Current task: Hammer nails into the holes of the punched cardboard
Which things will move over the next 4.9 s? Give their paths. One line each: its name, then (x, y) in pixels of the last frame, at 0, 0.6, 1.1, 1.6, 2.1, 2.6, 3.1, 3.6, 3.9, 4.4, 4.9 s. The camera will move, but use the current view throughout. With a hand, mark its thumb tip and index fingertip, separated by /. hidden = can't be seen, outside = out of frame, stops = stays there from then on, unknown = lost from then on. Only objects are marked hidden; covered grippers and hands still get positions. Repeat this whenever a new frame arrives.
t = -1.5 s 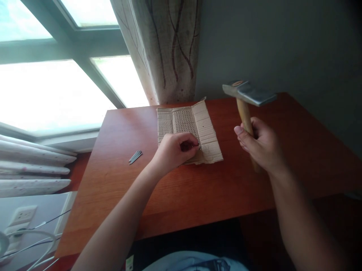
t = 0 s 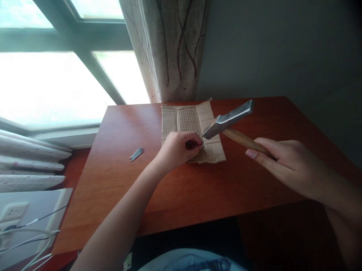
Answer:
hammer with wooden handle: (234, 135) (226, 141) (232, 139) (224, 142) (225, 142) (313, 118) (284, 107) (286, 106) (277, 107) (282, 110) (281, 109)
left hand: (198, 148)/(200, 149) (198, 148)/(199, 150) (197, 151)/(198, 144) (197, 151)/(198, 144) (197, 151)/(198, 145) (197, 150)/(198, 144) (197, 150)/(197, 144) (159, 129)/(161, 126) (140, 153)/(139, 155) (141, 154)/(139, 157) (141, 155)/(138, 159)
right hand: (244, 154)/(260, 164) (239, 155)/(254, 167) (242, 155)/(257, 165) (236, 156)/(251, 167) (235, 156)/(250, 167) (264, 121)/(266, 142) (251, 111)/(249, 132) (245, 113)/(249, 134) (242, 113)/(247, 133) (242, 116)/(248, 136) (242, 116)/(246, 136)

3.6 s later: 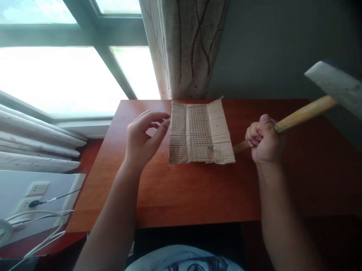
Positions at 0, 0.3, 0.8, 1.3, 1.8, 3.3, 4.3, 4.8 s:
hammer with wooden handle: (314, 109) (302, 110) (307, 113) (307, 112) (308, 114) (315, 114) (312, 115) (247, 129)
steel nail: hidden hidden hidden (149, 148) (165, 139) (209, 143) stops
left hand: (169, 125)/(171, 122) (148, 147)/(146, 149) (149, 148)/(146, 151) (148, 149)/(146, 153) (163, 142)/(162, 141) (206, 146)/(206, 147) stops
right hand: (262, 114)/(264, 137) (259, 114)/(261, 136) (258, 117)/(262, 139) (258, 118)/(260, 139) (260, 117)/(261, 140) (263, 117)/(263, 141) (261, 117)/(261, 140) (253, 145)/(248, 150)

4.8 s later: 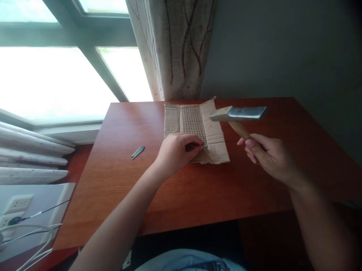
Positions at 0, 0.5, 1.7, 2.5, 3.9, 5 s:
hammer with wooden handle: (239, 128) (239, 133) (234, 136) (229, 139) (230, 140) (226, 141)
right hand: (246, 144)/(241, 149) (254, 152)/(259, 160) (254, 152)/(259, 160) (251, 153)/(256, 160) (246, 155)/(250, 161) (243, 155)/(246, 161)

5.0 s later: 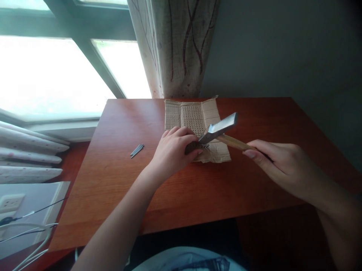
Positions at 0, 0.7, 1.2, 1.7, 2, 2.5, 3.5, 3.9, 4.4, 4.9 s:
hammer with wooden handle: (228, 140) (332, 118) (320, 103) (296, 106) (286, 102) (291, 104) (291, 107) (296, 108) (303, 109) (304, 109)
steel nail: hidden hidden hidden hidden hidden hidden (149, 146) (195, 141) (200, 142) (200, 143)
left hand: (200, 151)/(198, 144) (200, 150)/(199, 143) (199, 150)/(199, 143) (199, 150)/(199, 143) (184, 138)/(187, 132) (139, 151)/(137, 152) (152, 152)/(148, 148) (195, 145)/(193, 139) (199, 144)/(198, 143) (199, 143)/(198, 144)
right hand: (245, 154)/(248, 160) (281, 119)/(275, 138) (275, 105)/(264, 126) (254, 114)/(251, 133) (249, 109)/(252, 130) (253, 110)/(253, 131) (250, 114)/(251, 135) (252, 115)/(254, 136) (255, 115)/(256, 136) (256, 114)/(256, 136)

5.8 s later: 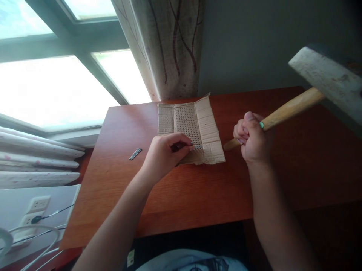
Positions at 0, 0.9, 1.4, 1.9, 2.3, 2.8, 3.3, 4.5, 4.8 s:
hammer with wooden handle: (301, 102) (238, 123) (222, 138) (230, 132) (226, 136) (220, 136) (224, 134) (219, 140) (217, 141)
right hand: (247, 112)/(250, 135) (243, 142)/(261, 151) (236, 155)/(258, 162) (239, 153)/(263, 163) (235, 153)/(257, 163) (233, 152)/(254, 162) (235, 151)/(255, 162) (228, 154)/(248, 165) (227, 156)/(243, 164)

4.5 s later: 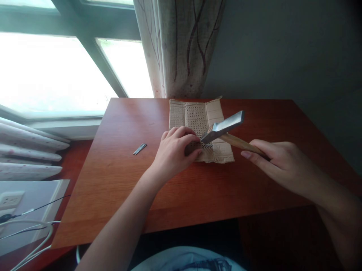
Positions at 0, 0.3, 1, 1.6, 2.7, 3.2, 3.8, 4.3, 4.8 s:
hammer with wooden handle: (231, 139) (227, 140) (284, 113) (310, 119) (304, 114) stops
steel nail: hidden hidden hidden hidden hidden (142, 147) (146, 148) (196, 141) (200, 141)
left hand: (199, 150)/(199, 143) (198, 150)/(199, 143) (199, 150)/(199, 143) (198, 149)/(199, 143) (144, 149)/(142, 150) (144, 149)/(142, 151) (145, 150)/(144, 151) (196, 145)/(195, 144) (199, 143)/(199, 144)
right hand: (240, 153)/(256, 163) (239, 154)/(250, 163) (263, 127)/(268, 140) (269, 123)/(265, 135) (269, 118)/(263, 137) stops

